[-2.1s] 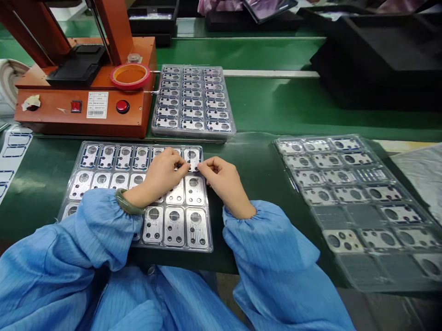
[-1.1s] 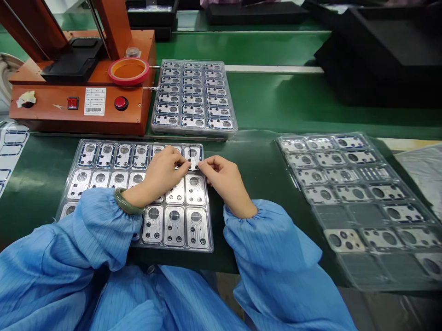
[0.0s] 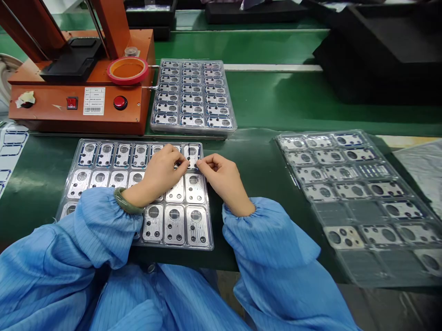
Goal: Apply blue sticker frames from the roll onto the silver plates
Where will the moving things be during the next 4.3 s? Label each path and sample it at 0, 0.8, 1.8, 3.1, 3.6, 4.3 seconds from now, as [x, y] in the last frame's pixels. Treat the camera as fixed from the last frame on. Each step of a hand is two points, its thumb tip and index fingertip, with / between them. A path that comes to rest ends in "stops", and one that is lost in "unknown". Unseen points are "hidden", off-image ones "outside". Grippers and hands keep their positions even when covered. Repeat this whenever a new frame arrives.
silver plate with holes: [192, 155] [192, 155] [192, 155] [199, 144] stops
blue sticker frame: [192, 158] [193, 158] [191, 159] [199, 146] [198, 148] [201, 151]
left hand: [185, 162]/[183, 168] [186, 164]/[184, 165] [186, 163]/[185, 164] stops
right hand: [198, 161]/[199, 167] [198, 163]/[200, 168] [198, 165]/[200, 170] [205, 165]/[203, 162] [211, 167]/[201, 158] [211, 168]/[205, 154]

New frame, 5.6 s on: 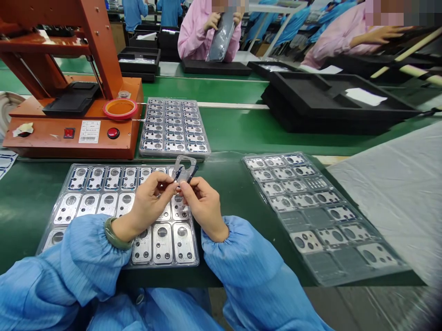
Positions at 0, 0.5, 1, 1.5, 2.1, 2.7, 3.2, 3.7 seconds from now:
silver plate with holes: [183, 171] [180, 173] [178, 176] [170, 184] [175, 191] [176, 193] [176, 193] [173, 189]
blue sticker frame: [184, 173] [180, 173] [178, 176] [170, 184] [175, 191] [176, 193] [176, 193] [172, 189]
left hand: [175, 186]/[172, 184] [175, 187]/[172, 168] [170, 182]/[170, 171] [162, 177]/[168, 175] [171, 185]/[178, 182] [172, 185]/[179, 184] [172, 186]/[179, 184] [166, 180]/[174, 180]
right hand: [182, 183]/[185, 193] [180, 185]/[181, 192] [177, 187]/[180, 194] [171, 195]/[177, 203] [187, 188]/[187, 176] [185, 189]/[181, 182] [186, 189]/[184, 180] [203, 175]/[198, 171]

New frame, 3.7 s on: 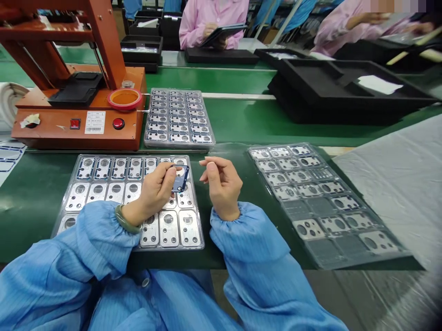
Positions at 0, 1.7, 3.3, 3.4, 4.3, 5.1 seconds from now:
silver plate with holes: [180, 178] [133, 321] [79, 317] [82, 307] [103, 228] [121, 209]
blue sticker frame: [180, 178] [133, 321] [79, 317] [82, 307] [103, 228] [121, 209]
black tweezers: hidden hidden hidden hidden [139, 225] [150, 184]
left hand: [174, 170]/[181, 170] [133, 298]/[137, 311] [70, 291]/[83, 303] unknown

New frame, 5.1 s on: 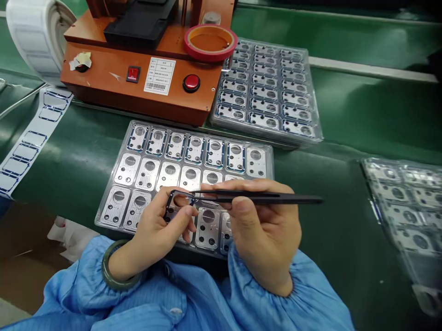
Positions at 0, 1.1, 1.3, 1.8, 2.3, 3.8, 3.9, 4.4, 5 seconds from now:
black tweezers: [257, 198] [261, 214] [261, 215] [262, 218] [265, 219] [266, 219] [266, 219] [269, 215] [268, 223]
left hand: [192, 205]/[190, 196] [194, 207]/[191, 198] [194, 207]/[191, 198] [194, 207]/[190, 198] [194, 207]/[190, 197] [195, 207]/[191, 197] [193, 206]/[192, 199] [180, 195]/[189, 213] [175, 192]/[185, 199]
right hand: [235, 200]/[248, 187] [217, 209]/[237, 198] [218, 210]/[237, 199] [218, 211]/[236, 201] [218, 212]/[238, 201] [217, 212]/[240, 202] [217, 213]/[242, 203] [226, 210]/[250, 200] [219, 213]/[245, 203]

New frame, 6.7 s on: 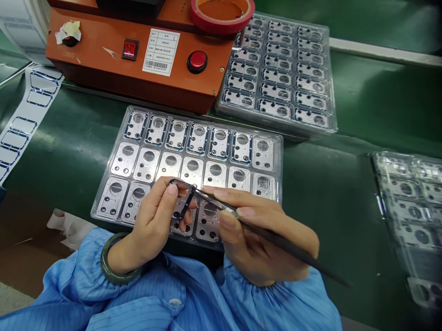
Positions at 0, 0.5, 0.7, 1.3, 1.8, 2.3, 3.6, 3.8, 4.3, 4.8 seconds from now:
black tweezers: [271, 236] [275, 212] [271, 201] [261, 194] [263, 197] [262, 198] [270, 205] [271, 206] [284, 230] [321, 270]
left hand: [178, 184]/[188, 191] [177, 185]/[187, 191] [178, 186]/[189, 186] [180, 185]/[191, 192] [181, 186]/[189, 195] [179, 184]/[188, 197] [183, 189]/[186, 198] [183, 190]/[187, 198] [189, 190]/[187, 199] [184, 188]/[183, 196]
right hand: [211, 212]/[238, 208] [222, 203]/[249, 194] [231, 195]/[253, 187] [235, 190]/[250, 184] [234, 192]/[249, 186] [230, 193]/[247, 187] [230, 198]/[252, 192] [230, 198]/[253, 193] [229, 208]/[257, 205] [244, 223]/[293, 235]

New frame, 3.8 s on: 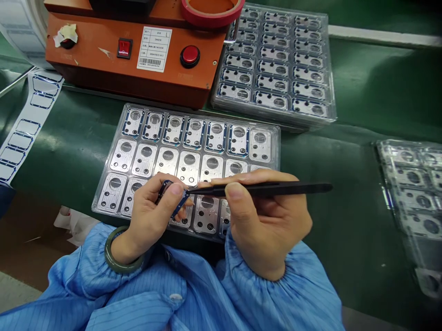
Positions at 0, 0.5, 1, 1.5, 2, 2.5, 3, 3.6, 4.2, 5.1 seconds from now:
silver plate with holes: [175, 198] [175, 197] [172, 195] [169, 191] [173, 190] [177, 191] [177, 191] [179, 192] [177, 192] [171, 188]
blue sticker frame: [175, 198] [175, 197] [172, 195] [169, 191] [173, 190] [177, 191] [177, 191] [179, 192] [177, 192] [171, 188]
black tweezers: [260, 190] [270, 211] [300, 244] [288, 232] [268, 215] [264, 212] [264, 206] [259, 207] [267, 195] [277, 202]
left hand: [178, 181]/[183, 189] [184, 181]/[183, 190] [178, 179]/[179, 188] [171, 175]/[178, 180] [176, 176]/[183, 178] [179, 179]/[186, 180] [178, 179]/[187, 180] [181, 181]/[190, 180] [177, 178]/[187, 178] [169, 172]/[178, 172]
right hand: [222, 186]/[242, 178] [220, 195]/[245, 188] [234, 207]/[273, 212] [228, 202]/[262, 197] [216, 193]/[243, 185] [209, 195]/[234, 184] [211, 192]/[237, 181] [209, 195]/[234, 183] [224, 183]/[246, 175] [236, 186]/[243, 182]

